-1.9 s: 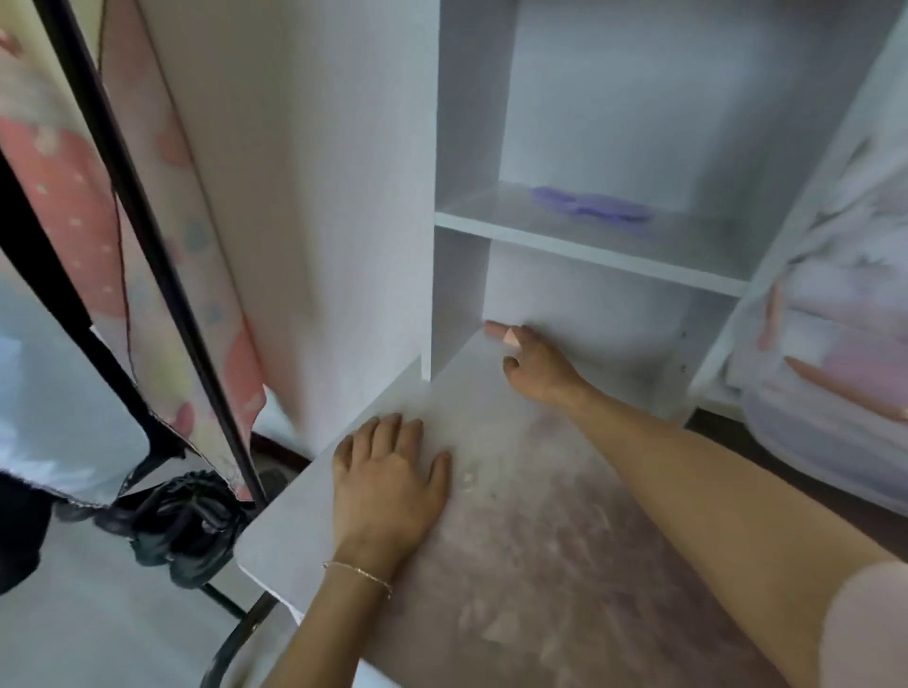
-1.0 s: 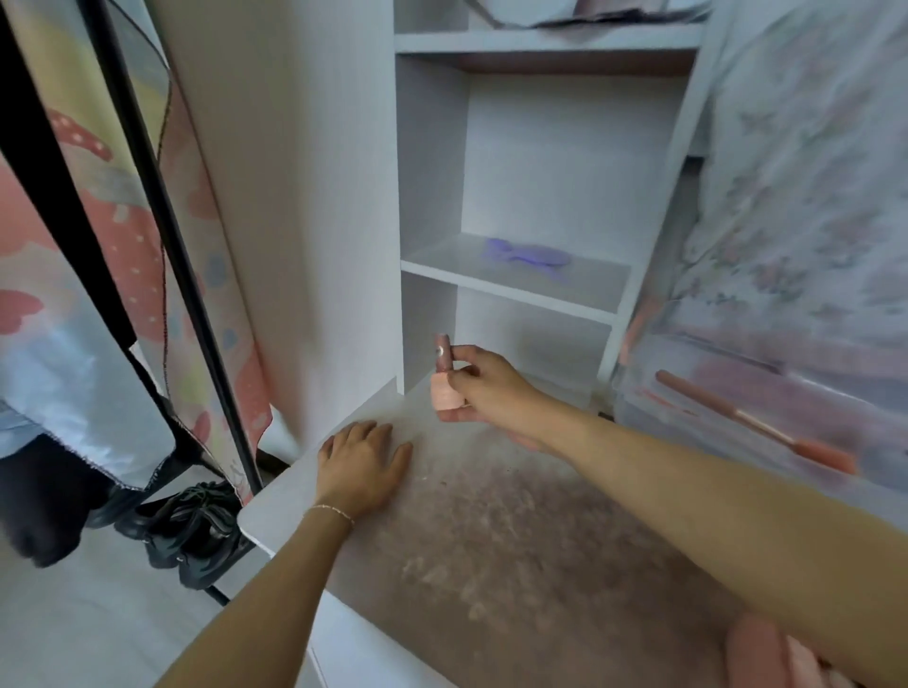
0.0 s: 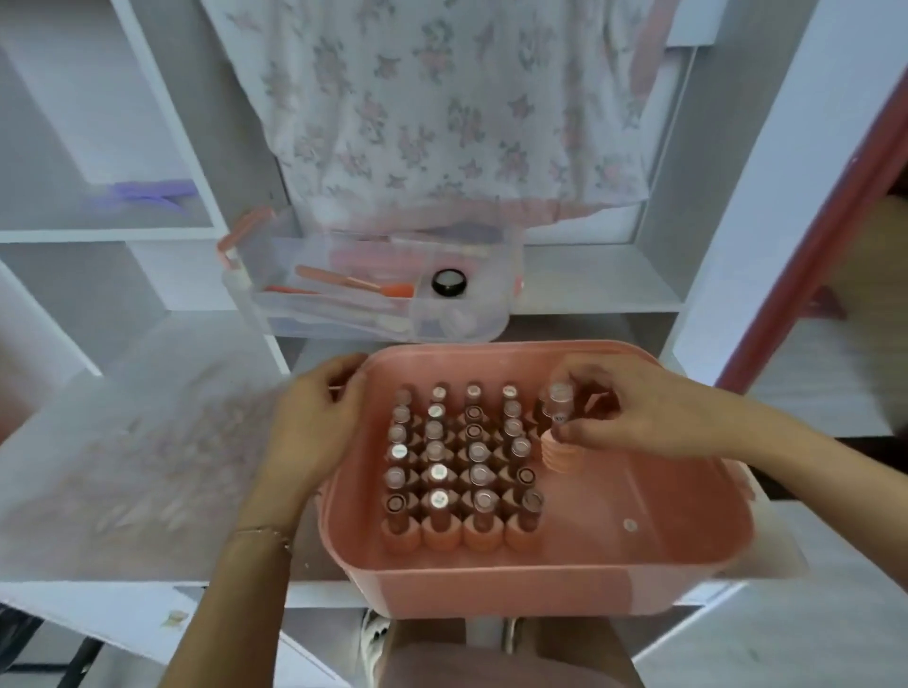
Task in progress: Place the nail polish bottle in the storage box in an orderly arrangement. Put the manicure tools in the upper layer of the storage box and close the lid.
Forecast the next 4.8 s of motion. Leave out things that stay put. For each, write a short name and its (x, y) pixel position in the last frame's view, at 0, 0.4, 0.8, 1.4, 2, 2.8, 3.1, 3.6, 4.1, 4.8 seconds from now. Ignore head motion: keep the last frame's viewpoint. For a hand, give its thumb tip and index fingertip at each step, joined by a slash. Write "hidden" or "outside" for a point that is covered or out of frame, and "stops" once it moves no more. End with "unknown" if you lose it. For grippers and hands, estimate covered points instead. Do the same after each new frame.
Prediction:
peach nail polish bottle: (562, 430) (572, 472) (571, 480) (556, 457) (554, 456) (561, 455) (561, 455) (561, 455) hidden hidden
pink brush with orange bristles: (355, 281) (355, 281) (355, 281) (355, 281) (355, 281) (355, 281) (355, 281) (368, 294) (359, 258) (378, 224)
left hand: (367, 364)/(382, 354) (372, 373)/(389, 364) (373, 369)/(389, 362) (376, 369)/(390, 364) (373, 370)/(385, 363) (347, 360)/(350, 345) (333, 317)/(320, 302) (345, 312)/(335, 316) (281, 272)/(289, 262) (306, 294)/(303, 280)
right hand: (550, 431)/(559, 418) (567, 468)/(584, 454) (564, 461)/(554, 440) (560, 437)/(538, 426) (550, 436)/(528, 423) (487, 335)/(477, 313) (459, 311)/(455, 318) (378, 275)/(372, 272) (373, 254)/(358, 258) (333, 332)/(331, 306)

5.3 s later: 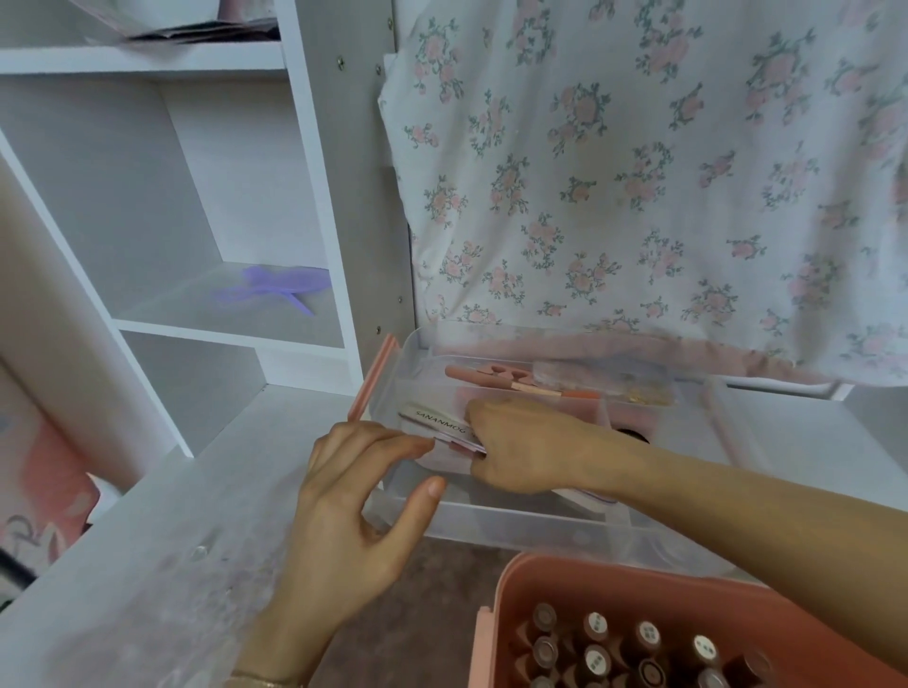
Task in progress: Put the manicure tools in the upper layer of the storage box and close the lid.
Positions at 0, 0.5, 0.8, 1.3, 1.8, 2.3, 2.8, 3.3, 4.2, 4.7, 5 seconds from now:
pink and white nail buffer: (461, 441) (508, 409) (535, 326) (601, 361) (477, 371) (461, 384) (499, 429) (427, 421) (465, 484) (416, 508) (366, 440)
grey nail file: (457, 430) (525, 401) (574, 345) (664, 369) (642, 342) (654, 381) (523, 396) (454, 415) (502, 442) (427, 482) (380, 428)
thin pink dotting tool: (494, 460) (499, 423) (489, 485) hidden hidden hidden hidden hidden hidden hidden hidden
left hand: (436, 469)/(439, 443) (415, 421)/(434, 406) (438, 385)/(455, 363) (531, 311)/(552, 331) (403, 269)/(464, 265) (382, 306)/(405, 258) (415, 347)/(447, 297) (342, 359)/(360, 307) (370, 403)/(388, 349) (337, 401)/(361, 369) (315, 352)/(344, 333)
right hand: (465, 448)/(484, 453) (476, 394)/(464, 392) (515, 323)/(493, 330) (566, 349)/(530, 306) (595, 333)/(572, 343) (591, 356)/(581, 329) (500, 423)/(476, 372) (478, 460)/(458, 375) (530, 466)/(520, 449) (502, 474)/(460, 417) (516, 369)/(489, 367)

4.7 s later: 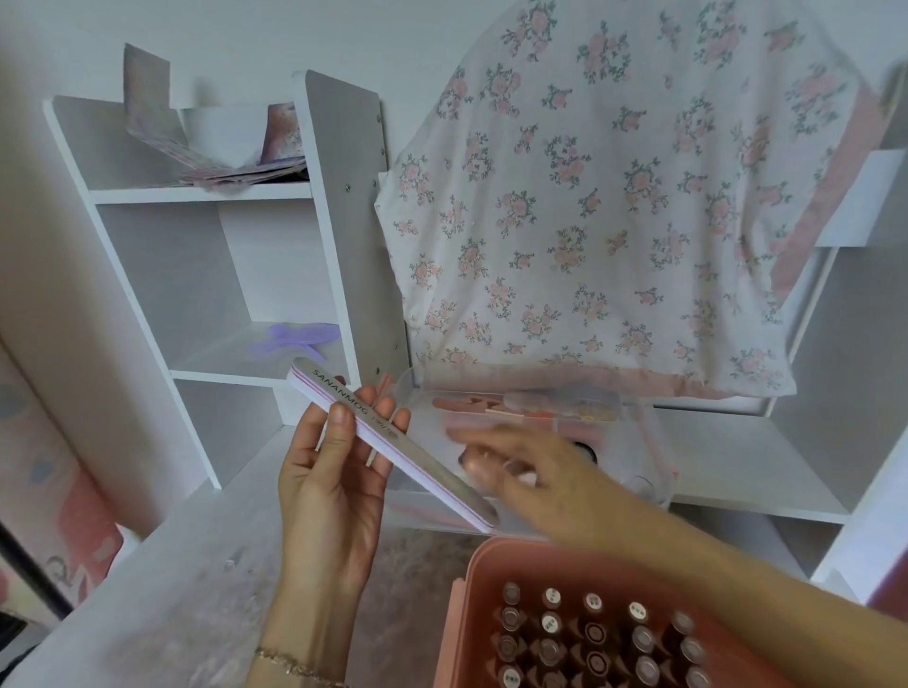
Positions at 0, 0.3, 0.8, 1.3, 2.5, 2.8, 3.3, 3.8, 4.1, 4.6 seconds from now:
pink and white nail buffer: (390, 452) (369, 434) (388, 435) (386, 436) (409, 584) (383, 592) (438, 644) (324, 644) (311, 662) (349, 582)
grey nail file: (396, 438) (377, 426) (396, 429) (395, 430) (429, 572) (463, 543) (468, 584) (337, 572) (347, 594) (360, 609)
coral pink nail file: hidden hidden hidden hidden (447, 601) (463, 608) (444, 597) (485, 582) (424, 470) (395, 474)
left hand: (347, 410)/(362, 389) (333, 381)/(352, 369) (360, 379)/(378, 369) (359, 376)/(380, 368) (428, 491)/(479, 480) (379, 489)/(423, 475) (443, 529)/(493, 528) (334, 534)/(382, 525) (343, 553)/(370, 525) (373, 572)/(361, 507)
right hand: (454, 453)/(431, 423) (486, 397)/(467, 397) (464, 418)/(434, 407) (471, 385)/(454, 367) (456, 461)/(449, 447) (486, 470)/(464, 428) (481, 454)/(446, 420) (464, 426)/(451, 419) (466, 381)/(467, 376) (470, 396)/(454, 384)

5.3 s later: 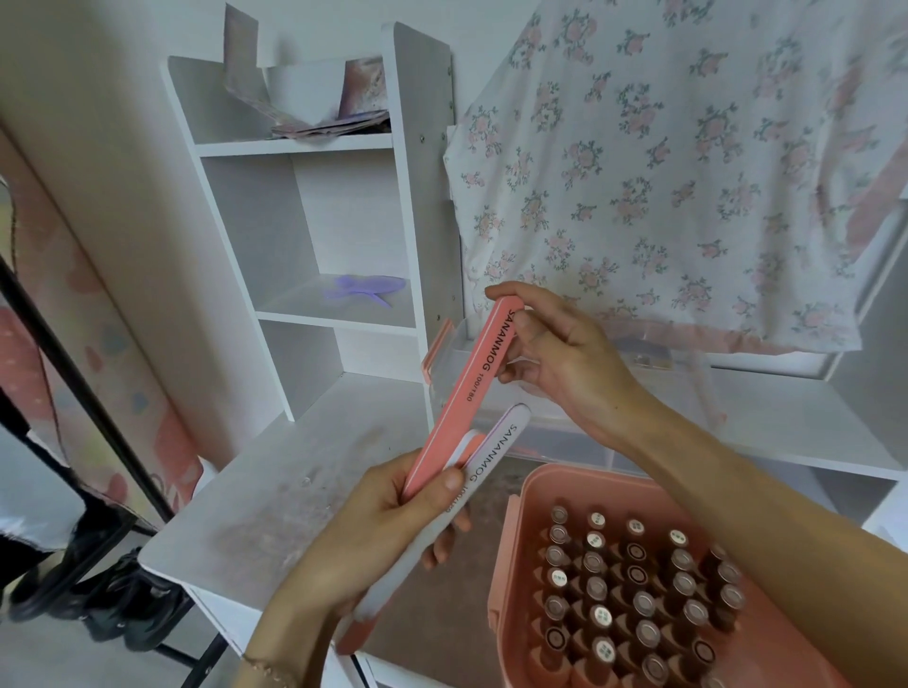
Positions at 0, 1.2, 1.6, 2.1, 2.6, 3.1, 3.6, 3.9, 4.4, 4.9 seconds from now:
pink and white nail buffer: (411, 536) (375, 449) (415, 481) (418, 491) (406, 446) (490, 275) (536, 254) (514, 267) (496, 252) (469, 246)
grey nail file: (443, 514) (378, 423) (425, 478) (428, 487) (412, 437) (497, 265) (543, 246) (520, 260) (503, 245) (478, 241)
coral pink nail file: (463, 397) (344, 396) (401, 476) (407, 489) (393, 449) (482, 283) (528, 260) (506, 272) (491, 258) (459, 249)
small clear rhinestone case: hidden hidden hidden hidden hidden hidden (635, 344) (625, 348) (603, 302) (544, 349)
left hand: (466, 469)/(481, 494) (387, 412)/(381, 402) (429, 504)/(425, 474) (435, 511)/(426, 470) (422, 446)/(423, 421) (514, 256)/(517, 247) (545, 242)/(551, 236) (522, 265)/(531, 256) (513, 252)/(518, 247) (489, 254)/(491, 240)
right hand: (510, 315)/(486, 297) (420, 483)/(422, 473) (403, 441)/(383, 396) (405, 445)/(397, 432) (418, 405)/(408, 353) (522, 326)/(514, 339) (594, 310)/(574, 303) (608, 360)/(601, 345) (612, 299)/(587, 302) (552, 355)/(534, 339)

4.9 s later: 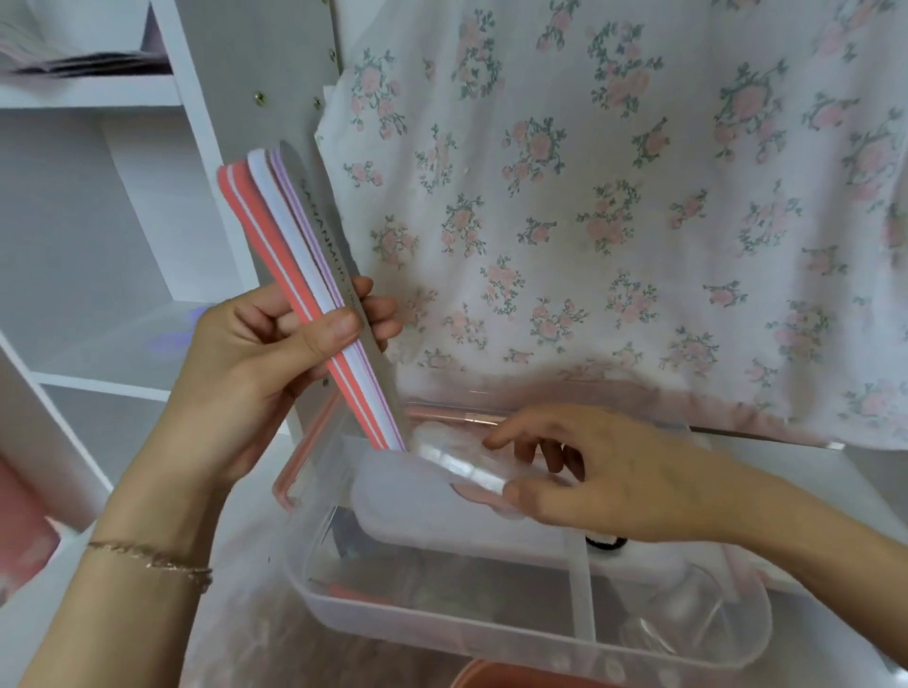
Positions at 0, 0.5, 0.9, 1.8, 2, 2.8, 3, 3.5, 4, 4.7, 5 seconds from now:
pink brush with orange bristles: (475, 418) (475, 418) (475, 418) (481, 427) (487, 430) (517, 447) stops
pink and white nail buffer: (325, 301) (351, 319) (413, 304) (522, 393) (519, 393) (487, 417) (489, 415) (513, 409) (523, 414) (485, 417) (498, 416)
grey nail file: (343, 291) (369, 310) (424, 290) (519, 381) (515, 383) (488, 409) (489, 406) (514, 400) (521, 404) (486, 408) (498, 408)
coral pink nail file: (304, 308) (331, 327) (404, 316) (528, 400) (526, 402) (489, 424) (490, 422) (515, 417) (530, 425) (487, 425) (499, 426)
small clear rhinestone case: (475, 465) (451, 547) (460, 536) stops
left hand: (359, 322)/(376, 285) (377, 342)/(402, 307) (434, 304)/(457, 281) (474, 436)/(459, 450) (459, 437)/(475, 439) (439, 410)/(459, 389) (439, 395)/(437, 379) (465, 376)/(475, 372) (512, 424)/(489, 448) (438, 395)/(444, 392) (438, 393)/(439, 381)
right hand: (487, 491)/(460, 443) (426, 501)/(419, 468) (450, 383)/(440, 367) (568, 402)/(566, 390) (560, 401)/(557, 372) (539, 412)/(539, 405) (532, 413)/(533, 402) (563, 405)/(562, 390) (564, 411)/(564, 383) (521, 414)/(516, 391) (565, 411)/(558, 380)

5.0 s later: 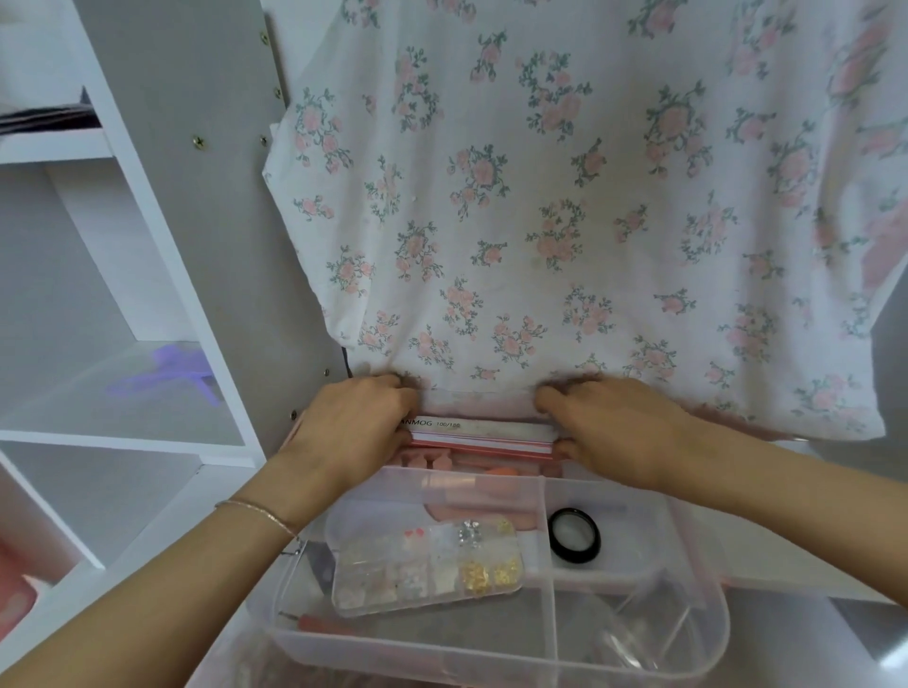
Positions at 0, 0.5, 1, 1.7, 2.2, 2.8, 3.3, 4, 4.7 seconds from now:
pink brush with orange bristles: (475, 475) (475, 475) (475, 475) (457, 458) (458, 414) (402, 380) (371, 371) (344, 362) (397, 443)
pink and white nail buffer: (472, 437) (471, 432) (460, 435) (432, 447) (432, 447) (432, 447) (432, 447) (432, 447) hidden
grey nail file: (472, 428) (471, 423) (460, 427) (432, 435) (432, 435) (432, 435) (432, 435) (432, 435) hidden
coral pink nail file: (472, 448) (473, 443) (460, 446) (425, 476) stops
thin pink dotting tool: (335, 627) (335, 627) (335, 627) (335, 627) (335, 627) (335, 627) (335, 627) (361, 571) (447, 425)
pink foam toe separator: (430, 460) (430, 460) (431, 461) (396, 410) (407, 609) (407, 609) (387, 560) (418, 560) (450, 560)
left hand: (412, 418)/(414, 405) (407, 414)/(397, 401) (429, 461)/(434, 454) (397, 385)/(414, 393) (430, 434)/(400, 442) (399, 391)/(400, 403) (379, 378)/(384, 389) (355, 370)/(367, 380) (425, 437)/(455, 439)
right hand: (539, 426)/(531, 395) (538, 438)/(542, 418) (501, 458)/(492, 464) (492, 438)/(503, 453) (514, 380)/(510, 392) (438, 484)/(428, 483) (383, 555)/(331, 541) (337, 568)/(345, 574) (447, 394)/(451, 363)

